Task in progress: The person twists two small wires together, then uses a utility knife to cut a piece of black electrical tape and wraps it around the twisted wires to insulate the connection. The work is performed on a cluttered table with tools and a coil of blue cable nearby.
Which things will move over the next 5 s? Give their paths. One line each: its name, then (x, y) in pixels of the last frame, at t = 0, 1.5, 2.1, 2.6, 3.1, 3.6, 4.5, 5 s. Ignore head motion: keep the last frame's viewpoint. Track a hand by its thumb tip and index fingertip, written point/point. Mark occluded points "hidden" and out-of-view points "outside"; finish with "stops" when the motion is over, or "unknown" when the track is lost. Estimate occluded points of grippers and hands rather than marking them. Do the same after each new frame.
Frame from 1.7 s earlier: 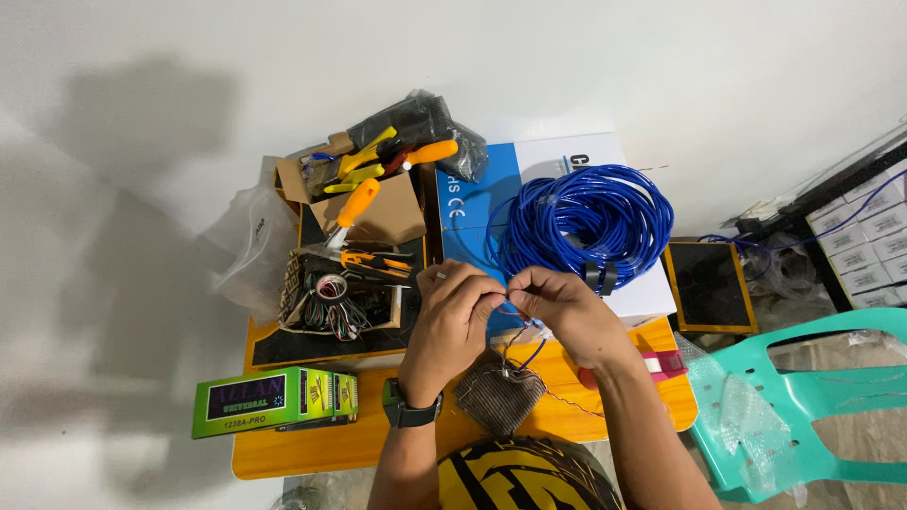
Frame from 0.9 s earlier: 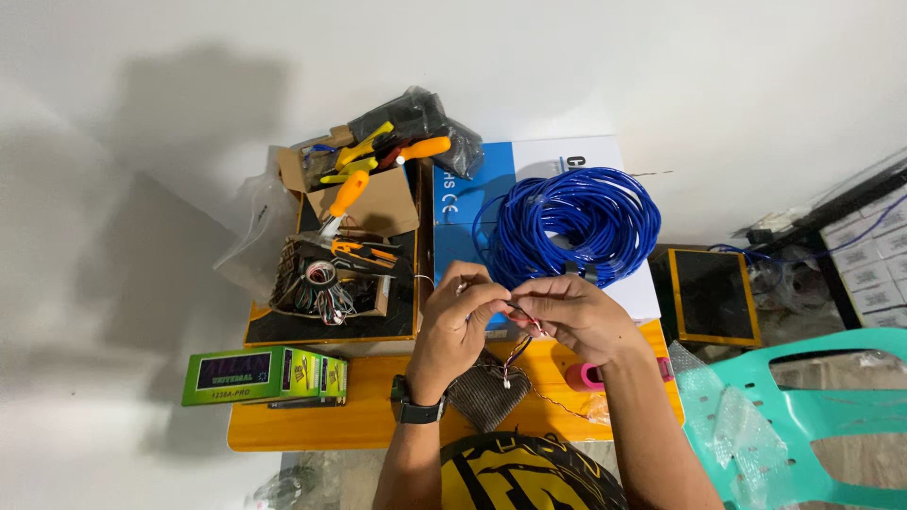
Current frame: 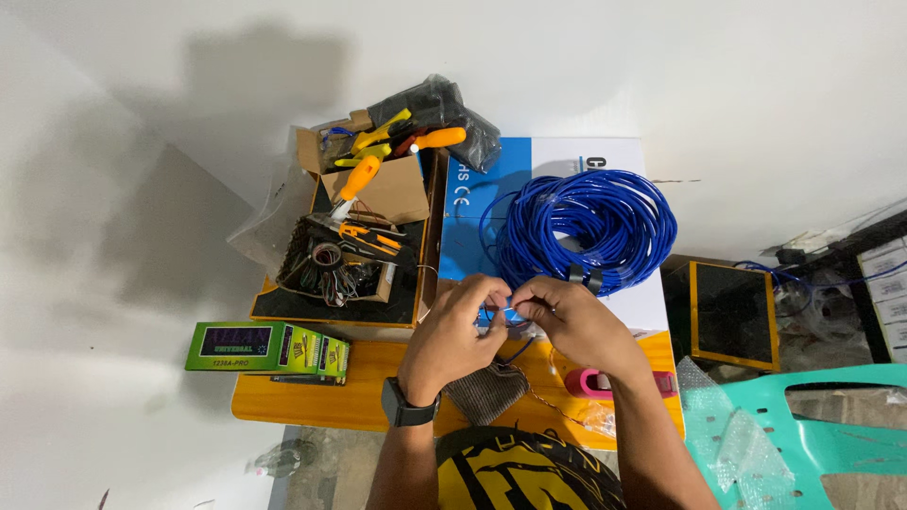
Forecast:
thin wires spliced to blue cable end: (512, 315) (542, 305) (531, 306) (529, 310) (534, 312) (539, 311) (526, 306) (524, 303)
strip of black electrical tape: (594, 280) (599, 283) (587, 277) (533, 283) (531, 284) (533, 285) (529, 299) (524, 296)
left hand: (504, 315)/(506, 294) (519, 300)/(515, 292) (516, 301)/(512, 292) (521, 305)/(515, 278) (520, 305)/(514, 271) (532, 309)/(520, 274) (522, 306)/(506, 268) (517, 301)/(511, 279)
right hand: (522, 311)/(515, 306) (599, 282)/(615, 270) (596, 271)/(605, 264) (546, 284)/(549, 271) (544, 284)/(547, 272) (546, 287)/(548, 276) (536, 301)/(538, 291) (535, 298)/(529, 288)

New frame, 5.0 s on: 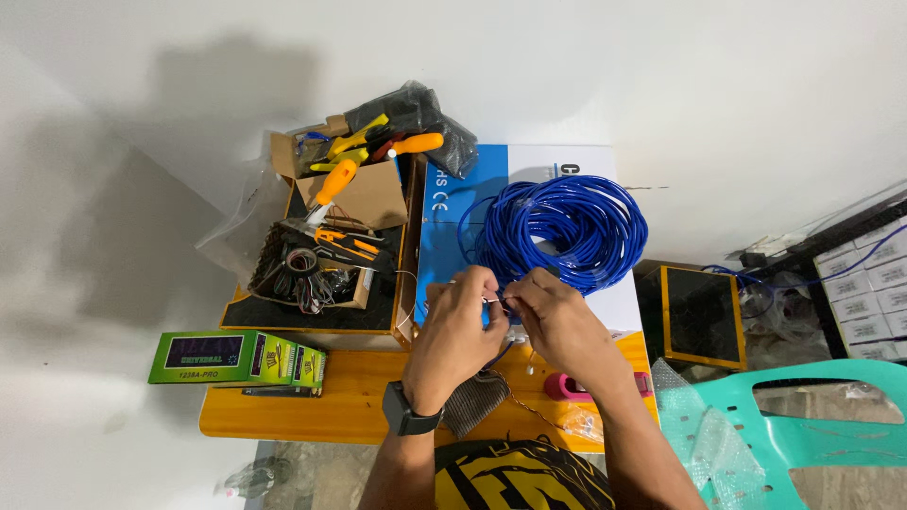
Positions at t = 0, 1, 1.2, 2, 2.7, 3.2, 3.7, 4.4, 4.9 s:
left hand: (499, 307)/(492, 285) (506, 313)/(503, 308) (504, 311)/(499, 306) (498, 313)/(491, 306) stops
right hand: (517, 304)/(510, 294) (521, 331)/(516, 304) (515, 321)/(516, 305) (512, 299)/(513, 304) (519, 303)/(520, 269) (510, 307)/(511, 296) (513, 305)/(509, 311) (516, 296)/(513, 296) (506, 308)/(507, 297)

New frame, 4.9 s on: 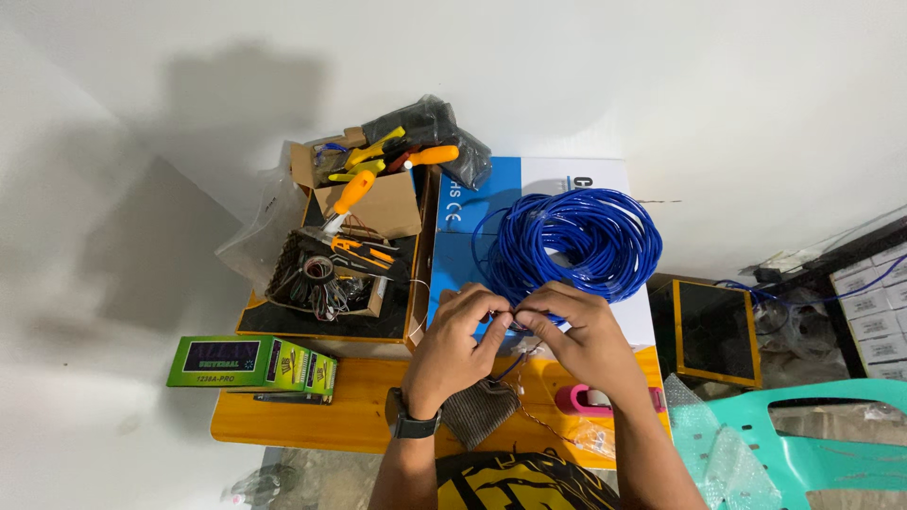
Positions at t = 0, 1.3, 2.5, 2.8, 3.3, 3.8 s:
right hand: (520, 321)/(521, 310) (520, 317)/(520, 313) (519, 341)/(525, 298) (518, 335)/(520, 307) (528, 308)/(528, 303) (535, 295)/(524, 308)

